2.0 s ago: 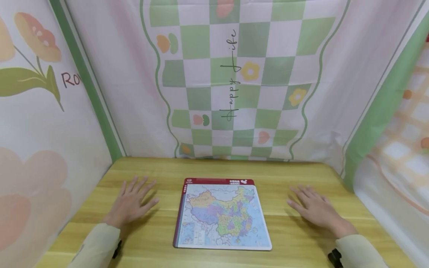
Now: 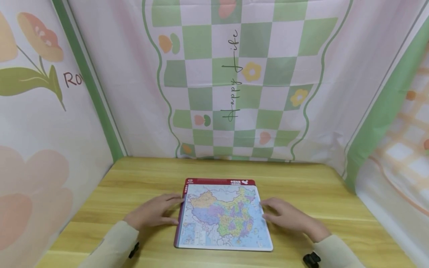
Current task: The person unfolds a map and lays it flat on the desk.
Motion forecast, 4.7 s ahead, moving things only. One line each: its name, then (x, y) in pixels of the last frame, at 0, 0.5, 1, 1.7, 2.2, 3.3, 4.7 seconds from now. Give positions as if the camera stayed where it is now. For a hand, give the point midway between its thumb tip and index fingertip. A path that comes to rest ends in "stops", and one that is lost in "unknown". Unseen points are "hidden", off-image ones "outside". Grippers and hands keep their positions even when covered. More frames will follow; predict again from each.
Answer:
left hand: (190, 211) (192, 214) (193, 215) (194, 217) (196, 219) (202, 224) (194, 204)
right hand: (269, 209) (267, 211) (266, 208) (264, 201) (262, 196) (256, 187) (272, 206)

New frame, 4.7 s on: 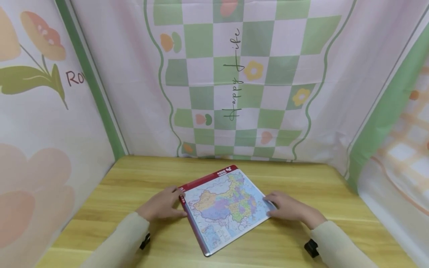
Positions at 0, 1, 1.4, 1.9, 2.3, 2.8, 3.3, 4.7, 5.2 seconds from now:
left hand: (196, 204) (195, 200) (195, 201) (194, 203) (193, 206) (191, 210) (190, 212) (193, 201) (195, 195)
right hand: (273, 206) (275, 210) (274, 210) (274, 208) (273, 204) (272, 199) (270, 193) (267, 199) (264, 208)

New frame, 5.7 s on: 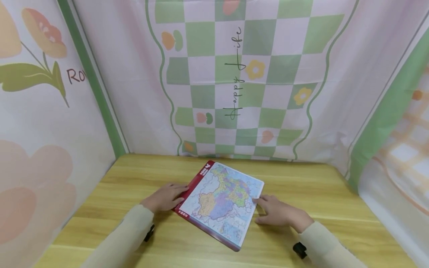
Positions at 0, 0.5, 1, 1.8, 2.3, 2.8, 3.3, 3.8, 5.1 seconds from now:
left hand: (195, 193) (195, 195) (195, 198) (197, 206) (199, 212) (199, 208) (197, 194) (195, 191) (196, 188)
right hand: (262, 210) (263, 208) (263, 203) (262, 197) stops

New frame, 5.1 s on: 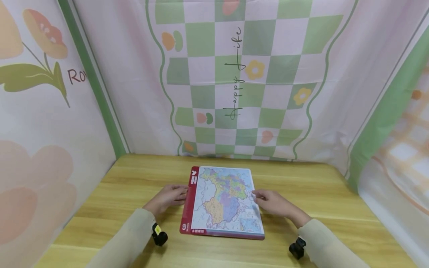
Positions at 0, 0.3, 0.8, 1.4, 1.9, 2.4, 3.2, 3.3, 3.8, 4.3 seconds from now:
folding map with red border: (222, 201) (221, 201) (221, 200) (221, 200) (220, 200) (219, 198) (218, 195) (217, 195) (215, 192) (213, 191)
left hand: (197, 188) (197, 187) (197, 187) (196, 192) (196, 192) (195, 191) (185, 188) (183, 188) (171, 185) (164, 184)
right hand: (262, 195) (262, 195) (262, 197) (264, 192) (263, 192) (263, 188) (269, 182) (270, 182) (274, 180) (280, 180)

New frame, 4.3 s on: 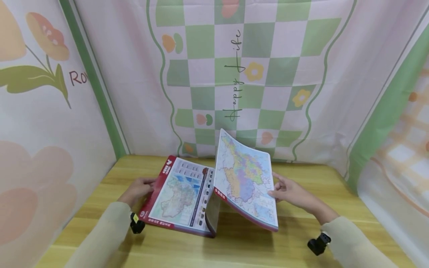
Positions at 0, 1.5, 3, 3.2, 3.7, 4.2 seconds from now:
folding map with red border: (213, 191) (210, 189) (208, 198) (208, 200) (207, 201) hidden
left hand: (164, 184) (140, 182) (120, 183) (120, 183) (120, 188) unknown
right hand: (279, 181) (291, 185) (307, 196) (308, 199) (306, 203) unknown

